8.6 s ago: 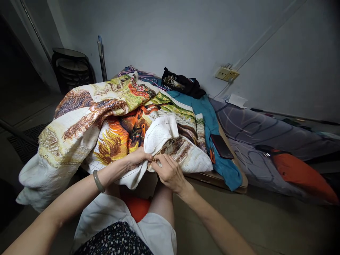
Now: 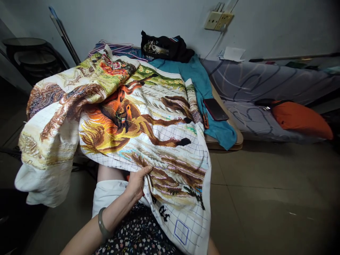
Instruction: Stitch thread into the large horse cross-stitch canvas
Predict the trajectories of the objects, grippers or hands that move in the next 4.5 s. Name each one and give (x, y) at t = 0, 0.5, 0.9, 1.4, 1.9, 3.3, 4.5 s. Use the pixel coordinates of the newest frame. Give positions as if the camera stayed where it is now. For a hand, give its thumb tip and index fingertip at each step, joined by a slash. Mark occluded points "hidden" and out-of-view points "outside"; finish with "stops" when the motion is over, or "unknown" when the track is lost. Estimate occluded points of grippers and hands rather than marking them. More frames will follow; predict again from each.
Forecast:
needle with pale thread: hidden (168, 167) (159, 163) (172, 174) (154, 168) (151, 168) (151, 168)

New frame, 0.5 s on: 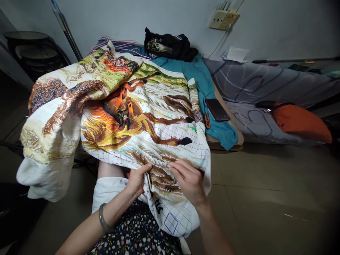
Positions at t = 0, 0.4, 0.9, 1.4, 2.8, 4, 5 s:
needle with pale thread: (168, 166) (160, 161) (172, 172) (154, 166) (151, 167) (151, 166) (282, 169)
right hand: (172, 168)/(167, 166) (173, 160)/(168, 160) (177, 165)/(176, 167) (156, 169)/(153, 168) (152, 168)/(150, 171) (153, 168)/(151, 171) (264, 165)/(262, 170)

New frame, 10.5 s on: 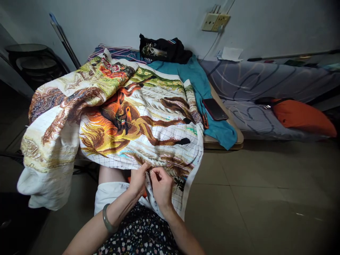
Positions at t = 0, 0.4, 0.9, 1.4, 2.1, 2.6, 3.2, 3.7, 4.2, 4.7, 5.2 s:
needle with pale thread: (151, 169) (152, 168) (152, 168) (151, 169) (159, 159) (219, 155) (153, 168) (153, 167) (151, 170) stops
left hand: (151, 163)/(147, 163) (151, 163)/(148, 163) (151, 163)/(148, 164) (151, 163)/(148, 162) (149, 164)/(148, 160) (149, 165)/(144, 156) (149, 166)/(144, 157) (149, 166)/(146, 159) stops
right hand: (153, 171)/(151, 174) (154, 171)/(151, 174) (154, 170)/(151, 174) (153, 171)/(151, 173) (162, 156)/(161, 160) (212, 154)/(210, 158) (157, 171)/(152, 169) (156, 169)/(151, 171) (152, 171)/(152, 174) stops

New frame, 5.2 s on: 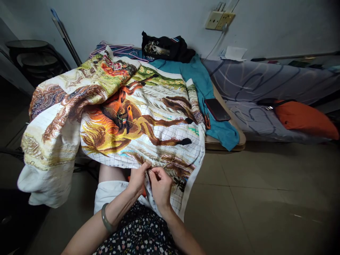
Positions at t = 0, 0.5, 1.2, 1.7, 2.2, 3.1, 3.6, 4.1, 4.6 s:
needle with pale thread: (149, 169) (150, 169) (153, 162) (278, 162) (293, 164) (153, 167) (152, 168) (150, 169) (152, 166)
right hand: (151, 171)/(150, 173) (152, 170)/(150, 172) (154, 164)/(153, 162) (268, 158)/(261, 162) (279, 161)/(282, 165) (156, 169)/(151, 168) (153, 169)/(152, 171) (152, 170)/(151, 172) (154, 166)/(154, 164)

